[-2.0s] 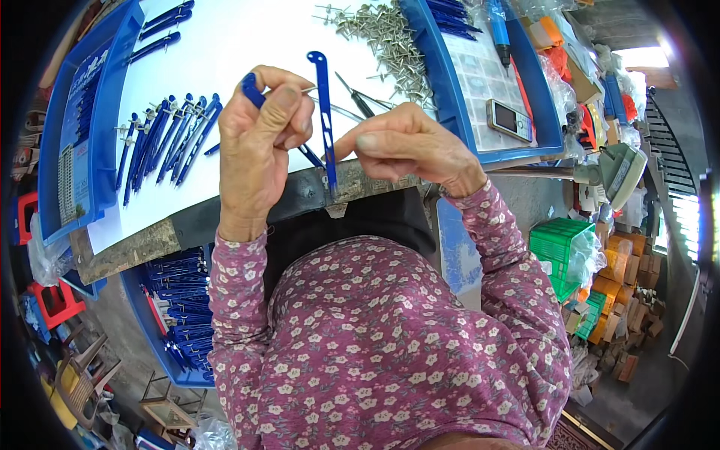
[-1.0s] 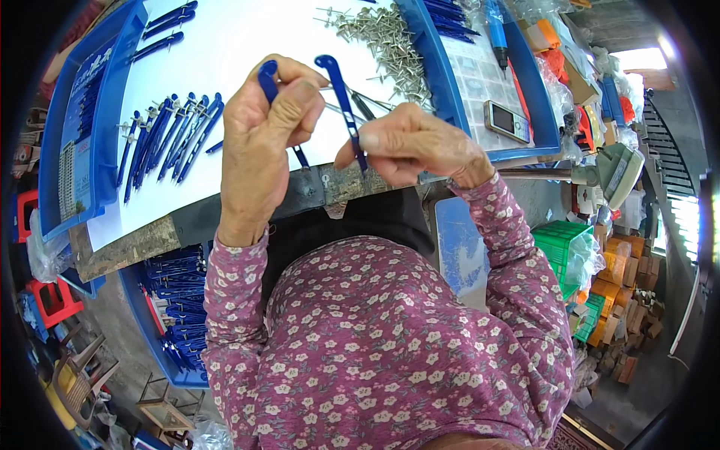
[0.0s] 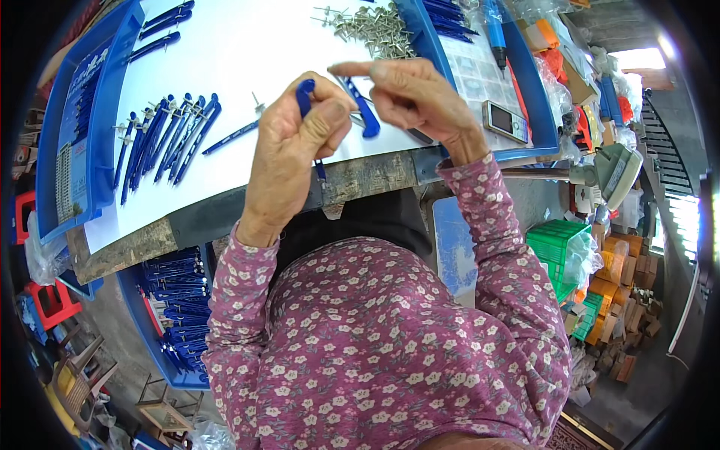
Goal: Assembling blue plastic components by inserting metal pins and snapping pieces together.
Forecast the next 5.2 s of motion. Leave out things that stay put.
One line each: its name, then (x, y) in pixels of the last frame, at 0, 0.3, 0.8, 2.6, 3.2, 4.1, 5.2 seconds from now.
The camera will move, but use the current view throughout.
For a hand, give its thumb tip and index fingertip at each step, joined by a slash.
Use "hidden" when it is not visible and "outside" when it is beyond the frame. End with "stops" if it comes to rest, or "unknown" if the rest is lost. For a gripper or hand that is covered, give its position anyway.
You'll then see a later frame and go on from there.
blue plastic compass leg with metal pin: (313, 130) (300, 122) (300, 132) (324, 149) (312, 138) (297, 182) (237, 194)
blue plastic compass leg: (360, 103) (341, 121) (340, 125) (351, 145) (386, 117) (343, 173) (267, 212)
left hand: (341, 97)/(345, 113) (320, 81)/(333, 97) (292, 87)/(310, 94) (324, 139)/(330, 104) (342, 131)/(341, 137) (308, 166)/(307, 137) (249, 234)/(240, 225)
right hand: (375, 74)/(339, 81) (342, 145)/(333, 154) (336, 153)/(342, 164) (350, 132)/(332, 131) (431, 102)/(386, 64) (333, 153)/(333, 136) (286, 209)/(282, 182)

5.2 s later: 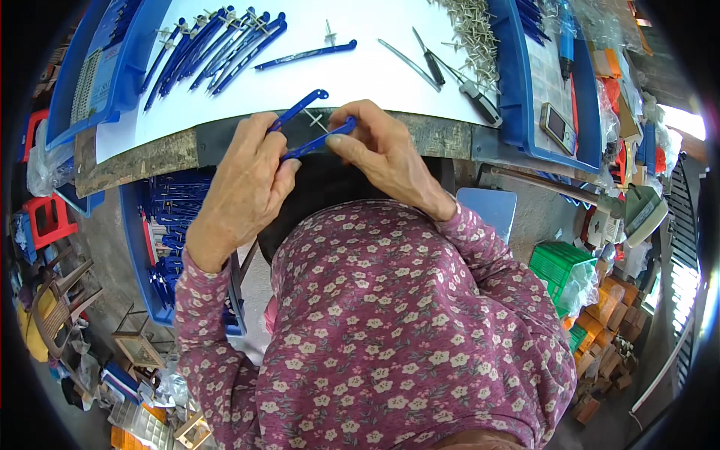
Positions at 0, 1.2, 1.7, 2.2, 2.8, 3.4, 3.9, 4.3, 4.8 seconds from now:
blue plastic compass leg with metal pin: (287, 116) (294, 121) (298, 121) (296, 122) (289, 128) (227, 146) (196, 150) (292, 124) (253, 137)
blue plastic compass leg: (315, 143) (302, 148) (306, 149) (304, 149) (297, 153) (235, 166) (202, 168) (296, 145) (259, 156)
left hand: (288, 163)/(280, 150) (265, 151)/(264, 137) (259, 154)/(264, 137) (261, 158)/(264, 140) (254, 163)/(253, 146) (206, 178)/(205, 163) (181, 183)/(176, 172) (260, 155)/(259, 140) (226, 170)/(223, 155)
right hand: (338, 144)/(339, 116) (344, 161)/(332, 104) (343, 160)/(336, 104) (340, 163)/(331, 103) (334, 165)/(322, 110) (278, 165)/(261, 118) (243, 168)/(224, 129) (338, 152)/(328, 105) (301, 155)/(289, 119)

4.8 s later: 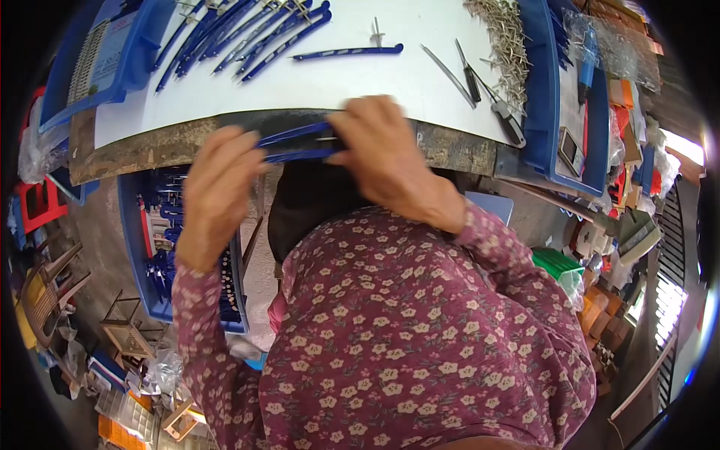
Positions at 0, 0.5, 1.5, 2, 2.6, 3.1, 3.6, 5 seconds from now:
blue plastic compass leg with metal pin: (292, 134) (229, 141) (356, 131) (218, 141) (347, 130) (273, 134) (312, 129) (306, 157)
blue plastic compass leg: (297, 155) (236, 158) (359, 148) (224, 154) (348, 144) (277, 145) (314, 138) (317, 155)
left hand: (257, 166)/(258, 150) (207, 174)/(208, 162) (316, 153)/(319, 139) (200, 164)/(199, 151) (303, 147)/(315, 131) (235, 157)/(238, 142) (273, 141)/(280, 124) (326, 196)/(317, 181)
right hand: (339, 158)/(335, 120) (284, 156)/(272, 127) (394, 154)/(392, 123) (273, 157)/(265, 138) (385, 153)/(383, 130) (317, 147)/(314, 132) (354, 149)/(351, 128) (333, 131)/(315, 112)

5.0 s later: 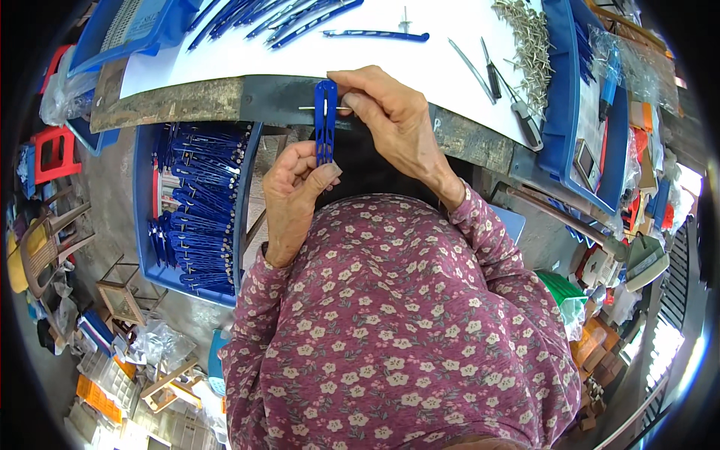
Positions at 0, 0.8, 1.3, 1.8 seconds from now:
blue plastic compass leg with metal pin: (319, 124) (349, 111) (384, 82) (381, 80)
blue plastic compass leg: (331, 124) (362, 112) (395, 85) (392, 83)
left hand: (335, 166)/(328, 152) (361, 156)/(356, 135) (388, 132)/(383, 111) (388, 127)/(382, 108)
right hand: (349, 101)/(334, 80) (348, 93)/(358, 95) (401, 54)/(389, 70) (391, 58)/(384, 55)

